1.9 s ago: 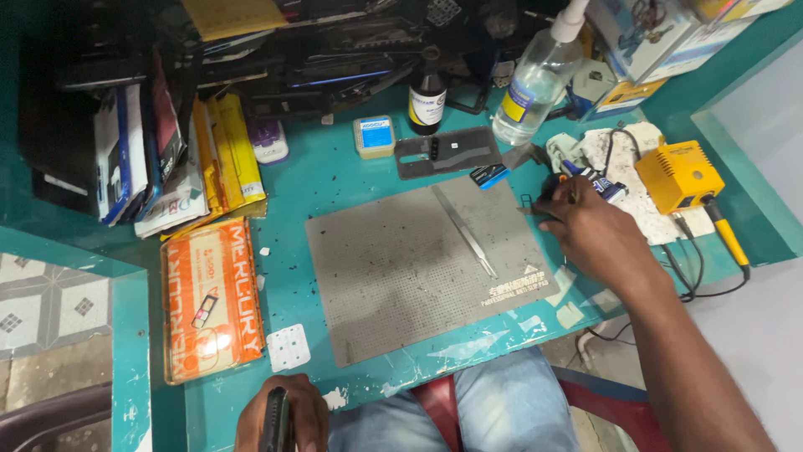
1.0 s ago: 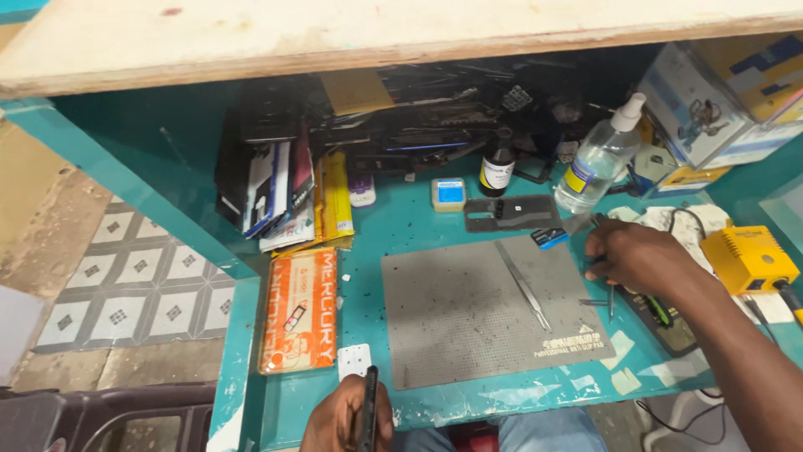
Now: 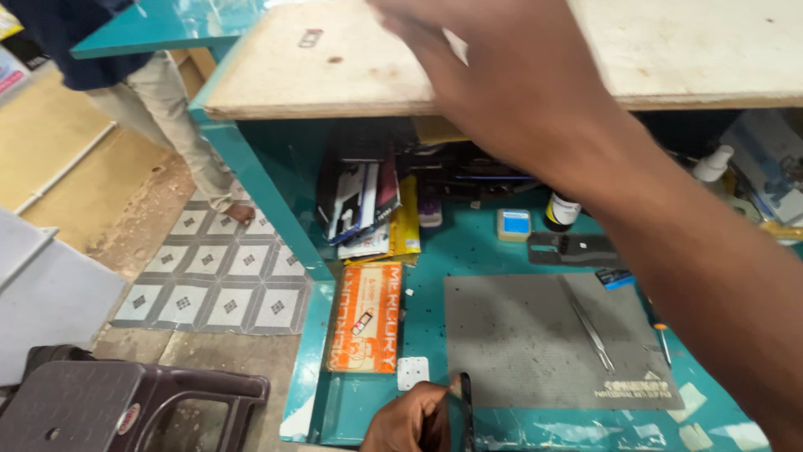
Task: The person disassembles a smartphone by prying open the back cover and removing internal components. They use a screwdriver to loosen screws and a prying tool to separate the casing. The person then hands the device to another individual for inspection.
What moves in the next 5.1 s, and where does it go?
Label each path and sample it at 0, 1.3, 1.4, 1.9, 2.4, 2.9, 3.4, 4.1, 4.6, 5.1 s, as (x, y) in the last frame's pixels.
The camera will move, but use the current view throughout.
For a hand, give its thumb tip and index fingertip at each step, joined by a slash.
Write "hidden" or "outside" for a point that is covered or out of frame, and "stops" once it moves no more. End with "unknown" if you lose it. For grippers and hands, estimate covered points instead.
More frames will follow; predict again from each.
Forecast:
dark blue smartphone: (465, 412) (481, 335) (479, 335) (482, 333) (475, 337) (611, 387) (584, 408) (591, 417) stops
left hand: (443, 440)/(451, 397) (480, 342)/(477, 323) (483, 340)/(478, 320) (499, 342)/(475, 308) (506, 350)/(475, 314) (552, 395)/(568, 373) (563, 390)/(566, 379) (563, 392)/(570, 380) (562, 400)/(571, 390) (564, 402)/(572, 389)
right hand: (405, 29)/(395, 14) (654, 319)/(665, 310) (655, 323)/(662, 311) (551, 390)/(537, 370) (539, 405)/(534, 379) (646, 354)/(620, 354) (594, 384)/(581, 383) (593, 388)/(587, 387) (593, 392)/(586, 394) (595, 393)/(588, 397)

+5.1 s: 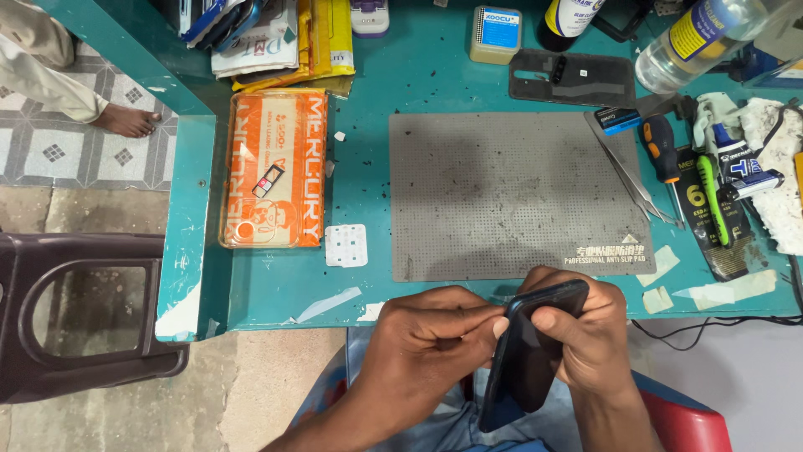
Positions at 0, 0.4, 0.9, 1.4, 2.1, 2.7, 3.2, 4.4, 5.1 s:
dark blue smartphone: (527, 353) (532, 348) (530, 347) (545, 326) (587, 296) (604, 278) (605, 271) (575, 255) (580, 254)
left hand: (500, 333)/(513, 314) (502, 322)/(512, 303) (506, 320)/(511, 298) (514, 330)/(522, 285) (519, 341)/(527, 316) (519, 349)/(532, 316) (515, 342)/(539, 302) (493, 292)/(494, 256) (509, 309)/(500, 258)
right hand: (541, 314)/(531, 313) (541, 305)/(538, 301) (538, 298)/(532, 298) (565, 275)/(557, 273) (623, 242)/(607, 240) (657, 218)/(637, 212) (685, 211)/(660, 206) (660, 222)/(633, 200) (661, 221)/(635, 204)

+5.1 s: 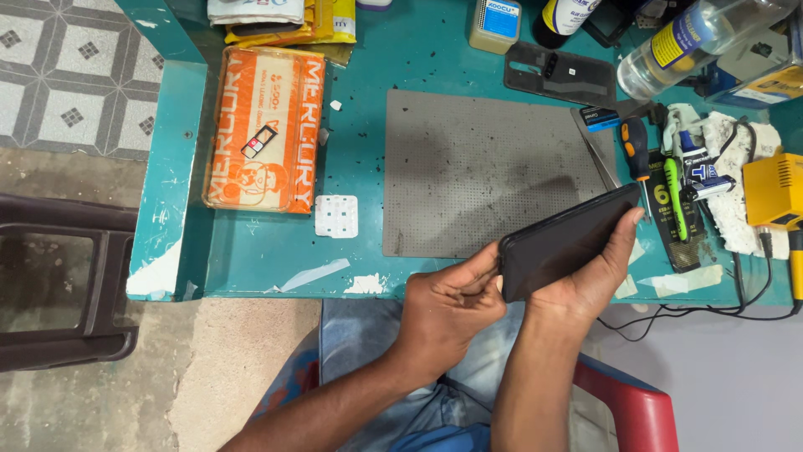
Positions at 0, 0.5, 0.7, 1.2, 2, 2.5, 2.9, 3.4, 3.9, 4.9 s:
dark blue smartphone: (568, 242) (546, 248) (544, 299) (539, 297) (528, 269) (539, 265) (561, 255) (571, 249) (593, 238) (587, 235)
left hand: (502, 291)/(497, 241) (474, 286)/(484, 246) (472, 318)/(496, 276) (476, 308)/(500, 261) (495, 291)/(492, 252) (503, 311)/(503, 246) (516, 322)/(521, 245) (515, 334)/(530, 242) (517, 323)/(533, 284) (501, 304)/(509, 268)
right hand: (640, 216)/(616, 202) (608, 246)/(610, 212) (569, 310)/(561, 274) (558, 298)/(551, 276) (541, 269)/(525, 247) (556, 269)/(539, 245) (576, 264)/(556, 244) (587, 258)/(568, 235) (610, 254)/(595, 224) (607, 245)/(596, 224)

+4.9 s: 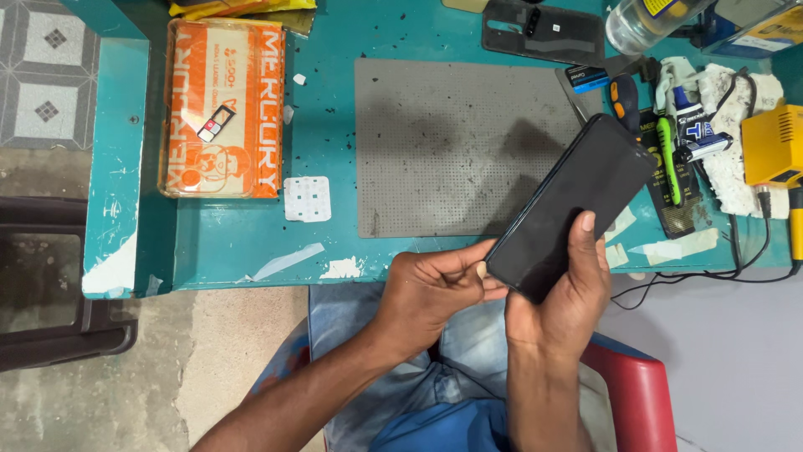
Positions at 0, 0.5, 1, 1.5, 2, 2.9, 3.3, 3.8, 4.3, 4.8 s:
dark blue smartphone: (570, 208) (576, 223) (605, 209) (485, 255) (457, 243) (472, 256) (433, 218) (424, 218) (436, 220) (530, 226)
left hand: (484, 285)/(491, 247) (477, 270)/(485, 235) (496, 296)/(506, 249) (505, 312)/(426, 204) (475, 292)/(416, 178) (482, 299)/(435, 189) (433, 251)/(404, 175) (418, 221)/(410, 186) (384, 203)/(410, 193) (468, 270)/(474, 263)
right hand: (590, 219)/(579, 196) (597, 242)/(572, 218) (616, 233)/(587, 219) (481, 266)/(500, 241) (494, 313)/(509, 212) (501, 283)/(505, 237) (475, 285)/(477, 224) (482, 271)/(480, 245) (483, 275)/(486, 226) (601, 204)/(571, 185)

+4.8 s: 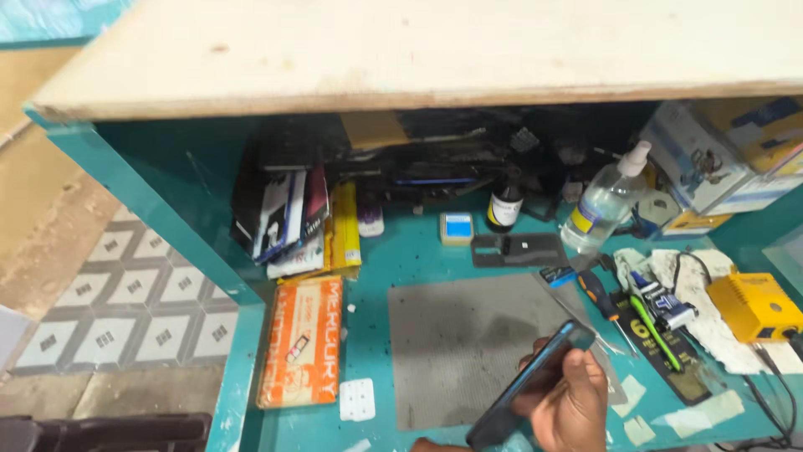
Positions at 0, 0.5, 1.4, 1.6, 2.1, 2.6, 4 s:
dark blue smartphone: (529, 383) (490, 423) (492, 425) (496, 424) (496, 426) (499, 433) (505, 450)
left hand: (485, 430)/(494, 424) (455, 426)/(459, 405) (461, 422)/(460, 391) (463, 417)/(463, 393) (468, 428)/(465, 392) (462, 420)/(463, 396) (454, 443)/(462, 420)
right hand: (577, 358)/(554, 344) (495, 387)/(484, 376) (505, 387)/(497, 371) (508, 388)/(504, 373) (508, 389)/(502, 369) (503, 408)/(506, 384) outside/(509, 417)

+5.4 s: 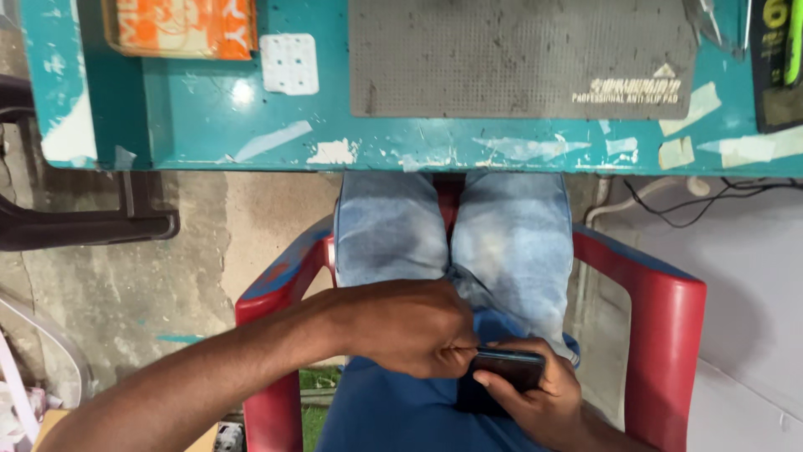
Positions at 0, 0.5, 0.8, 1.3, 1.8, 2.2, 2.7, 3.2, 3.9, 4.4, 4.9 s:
dark blue smartphone: (502, 379) (508, 374) (506, 370) (497, 378) (476, 360) (470, 357) (460, 364) (462, 358) (474, 359) (481, 358) (486, 354)
left hand: (451, 365)/(439, 358) (477, 372)/(448, 363) (481, 375)/(459, 364) (485, 378)/(471, 370) (447, 340)/(469, 318) (439, 345)/(461, 325) (420, 362)/(410, 348) (432, 345)/(415, 343) (435, 346)/(425, 344) (445, 355)/(435, 350) (451, 341)/(452, 331)
right hand: (483, 379)/(498, 353) (478, 385)/(498, 352) (476, 384)/(500, 325) (470, 403)/(482, 318) (506, 374)/(496, 351) (489, 389)/(482, 352) (483, 399)/(470, 349) (481, 389)/(476, 346) (474, 393)/(469, 351) (475, 386)/(465, 346) (469, 369)/(472, 345)

